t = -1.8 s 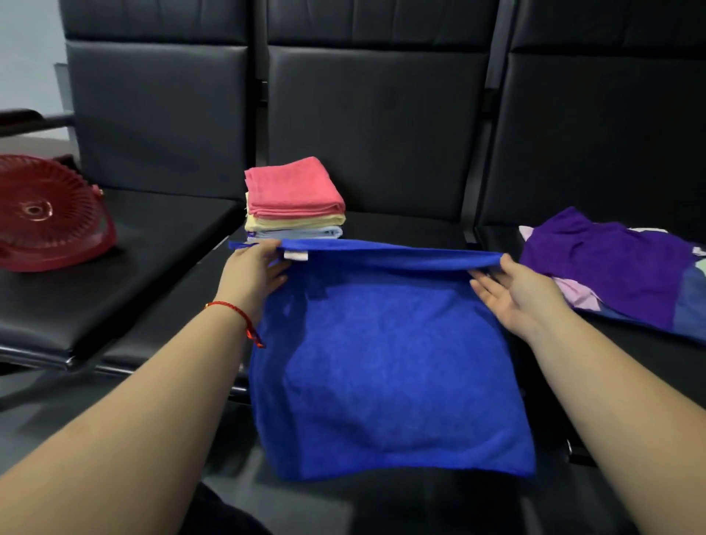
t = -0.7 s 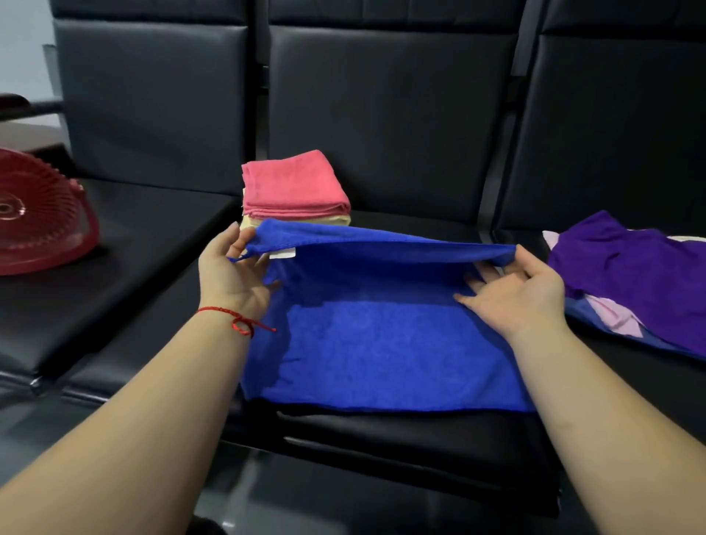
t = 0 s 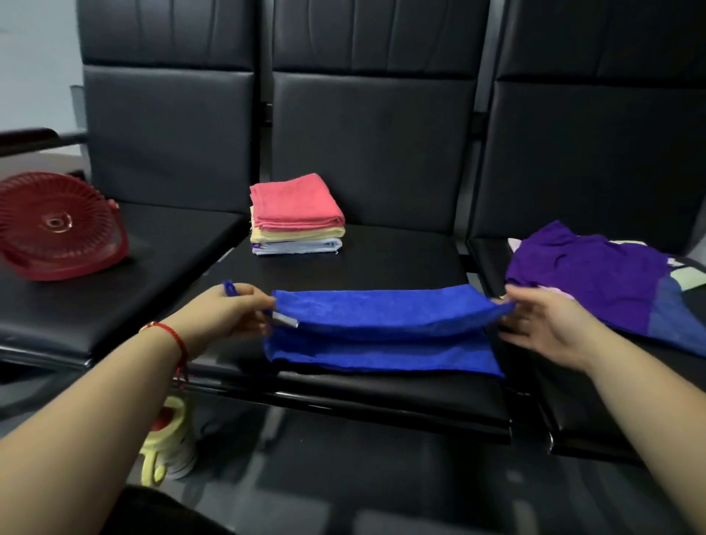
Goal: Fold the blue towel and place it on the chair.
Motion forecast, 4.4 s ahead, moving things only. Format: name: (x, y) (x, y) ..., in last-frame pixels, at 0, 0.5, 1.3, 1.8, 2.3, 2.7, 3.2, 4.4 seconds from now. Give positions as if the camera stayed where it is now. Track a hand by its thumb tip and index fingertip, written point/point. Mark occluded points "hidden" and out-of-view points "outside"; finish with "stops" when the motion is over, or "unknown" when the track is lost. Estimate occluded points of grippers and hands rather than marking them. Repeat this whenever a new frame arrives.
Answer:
bright blue towel: (386, 325) (371, 328) (375, 325) (367, 329) (373, 334) (374, 329) (363, 334) (337, 324)
left hand: (279, 305)/(272, 310) (271, 342)/(257, 352) (266, 347)/(248, 348) (362, 314)/(362, 299) (297, 306)/(274, 293) (292, 334)/(257, 340) (279, 336)/(258, 345) (271, 317)/(263, 334)
right hand: (495, 287)/(504, 300) (415, 334)/(422, 319) (342, 361)/(343, 331) (362, 327)/(357, 304) (450, 310)/(479, 304) (469, 332)/(484, 342) (445, 285)/(442, 289) (260, 355)/(256, 346)

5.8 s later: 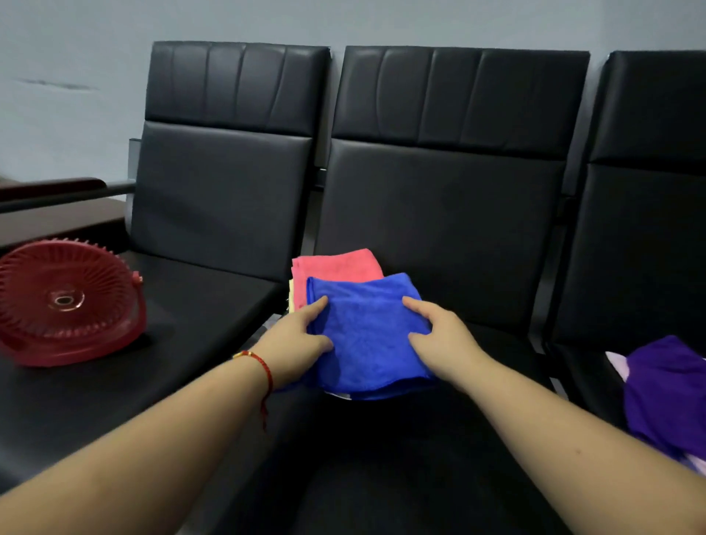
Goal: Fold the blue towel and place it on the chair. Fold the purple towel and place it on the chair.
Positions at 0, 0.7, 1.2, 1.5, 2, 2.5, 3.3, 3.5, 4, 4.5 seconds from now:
bright blue towel: (366, 333) (340, 280) (341, 271) stops
purple towel: (670, 395) (670, 395) (670, 395) (670, 395) (670, 395) (670, 395) outside (687, 441) (576, 481) (458, 516)
left hand: (328, 341)/(326, 292) (323, 292)/(311, 265) (502, 381)/(496, 331) outside outside outside outside (691, 499)/outside (479, 490)/(494, 486) (393, 459)/(407, 478)
right hand: (418, 333)/(404, 293) (369, 288)/(380, 266) (542, 401)/(545, 362) outside outside outside outside outside (511, 478)/(517, 498) outside

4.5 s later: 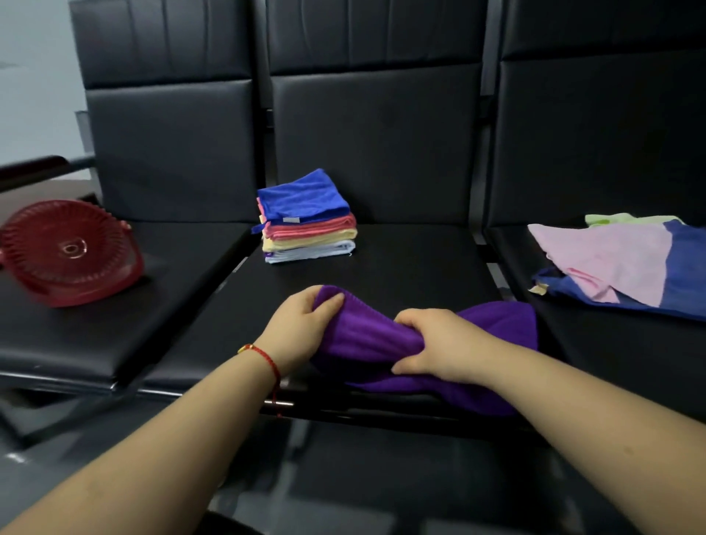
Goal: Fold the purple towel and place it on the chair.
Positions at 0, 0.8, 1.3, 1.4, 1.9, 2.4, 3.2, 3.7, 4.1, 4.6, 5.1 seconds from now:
purple towel: (414, 353) (393, 353) (401, 421) (407, 395) (387, 406) (397, 362) (392, 328) (397, 341) stops
left hand: (341, 293)/(351, 301) (272, 288)/(283, 314) (284, 315)/(274, 337) (277, 320)/(261, 346) (273, 313)/(289, 325) (282, 288)/(303, 280) (282, 268)/(297, 246) (276, 358)/(305, 355) (298, 341)/(304, 331) (295, 384)/(289, 352) (281, 404)/(294, 391)
right hand: (387, 366)/(392, 340) (497, 314)/(476, 338) (521, 366)/(531, 363) (527, 346)/(542, 351) (521, 325)/(506, 354) (495, 291)/(483, 299) (479, 256)/(462, 252) (516, 287)/(505, 302) (503, 299)/(497, 315) (512, 360)/(506, 339) (520, 362)/(513, 353)

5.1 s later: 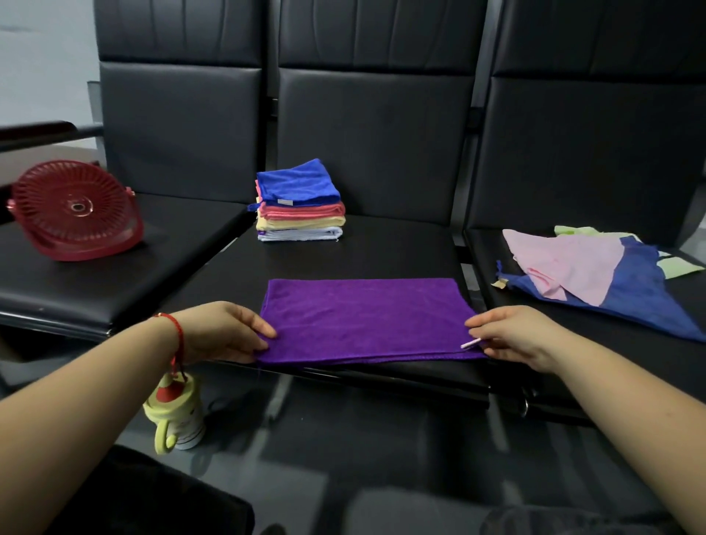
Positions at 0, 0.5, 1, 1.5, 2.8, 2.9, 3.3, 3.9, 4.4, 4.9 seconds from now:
purple towel: (367, 320) (368, 321) (384, 314) (419, 302) (371, 308) (371, 308) (374, 309) (377, 307) (379, 309) (373, 304)
left hand: (259, 355)/(272, 345) (291, 303)/(283, 305) (419, 313)/(399, 290) (394, 282)/(385, 259) (346, 290)/(329, 297) (347, 298)/(328, 309) (343, 307)/(329, 315) (339, 281)/(333, 279) (337, 309)/(346, 284) (382, 291)/(388, 266)
right hand: (471, 339)/(465, 331) (460, 325)/(468, 324) (454, 297)/(452, 296) (484, 248)/(479, 247) (400, 309)/(423, 297) (397, 318)/(419, 303) (398, 315)/(418, 297) (398, 315)/(416, 297) (399, 316)/(417, 298) (386, 291)/(378, 285)

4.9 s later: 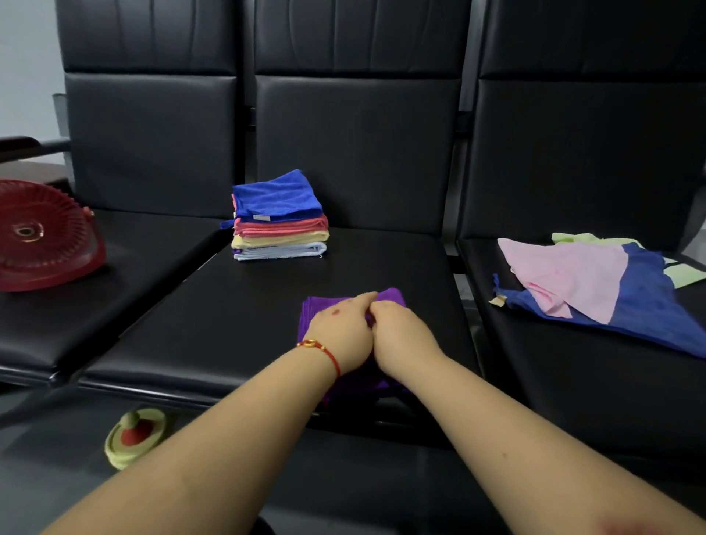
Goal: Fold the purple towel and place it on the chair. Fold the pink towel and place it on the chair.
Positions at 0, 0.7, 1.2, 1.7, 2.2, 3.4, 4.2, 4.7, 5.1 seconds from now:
purple towel: (355, 336) (361, 344) (360, 345) (342, 310) (299, 229) (280, 192) stops
light pink towel: (568, 278) (568, 278) (568, 278) (568, 278) (568, 278) (568, 278) (568, 278) (555, 273) (537, 232)
left hand: (368, 317)/(374, 287) (330, 332)/(277, 325) (318, 342)/(327, 316) (294, 304)/(299, 268) (254, 221)/(254, 194) (427, 258)/(428, 232) (581, 317)/(574, 287) (546, 289)/(535, 293) (492, 169)/(496, 168)
right hand: (372, 318)/(364, 309) (390, 338)/(419, 345) (392, 345)/(381, 311) (362, 309)/(357, 261) (315, 214)/(312, 177) (423, 261)/(435, 238) (592, 304)/(604, 291) (618, 296)/(611, 298) (657, 165)/(637, 162)

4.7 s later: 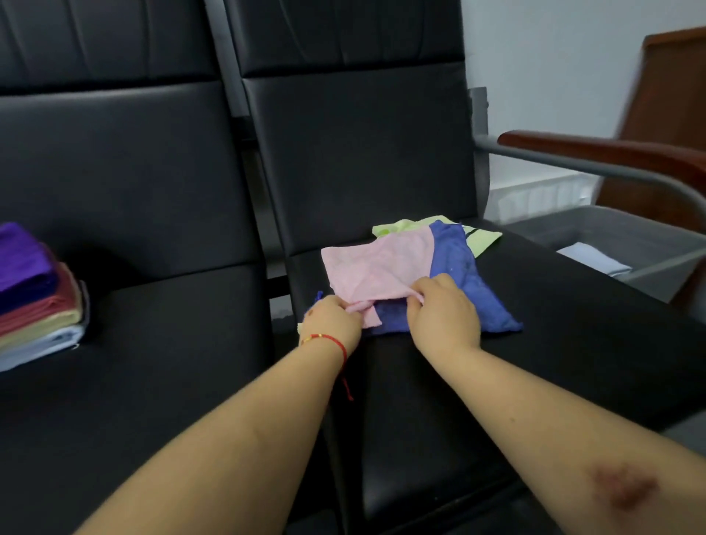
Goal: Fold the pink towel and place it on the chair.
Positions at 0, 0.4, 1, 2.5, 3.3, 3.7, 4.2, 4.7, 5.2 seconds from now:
light pink towel: (378, 271) (332, 241) (126, 471) (195, 484) (170, 460) (154, 474) (163, 470) (173, 454) (168, 462)
left hand: (355, 303)/(351, 308) (204, 189)/(216, 186) outside outside outside outside outside (50, 492)/(41, 445) outside
right hand: (418, 290)/(416, 292) (378, 150)/(361, 150) (151, 353)/(177, 366) (208, 398)/(230, 378) (202, 426)/(197, 412) (217, 488)/(201, 473) (177, 460)/(188, 416) (74, 511)/(116, 432) (206, 452)/(259, 441)

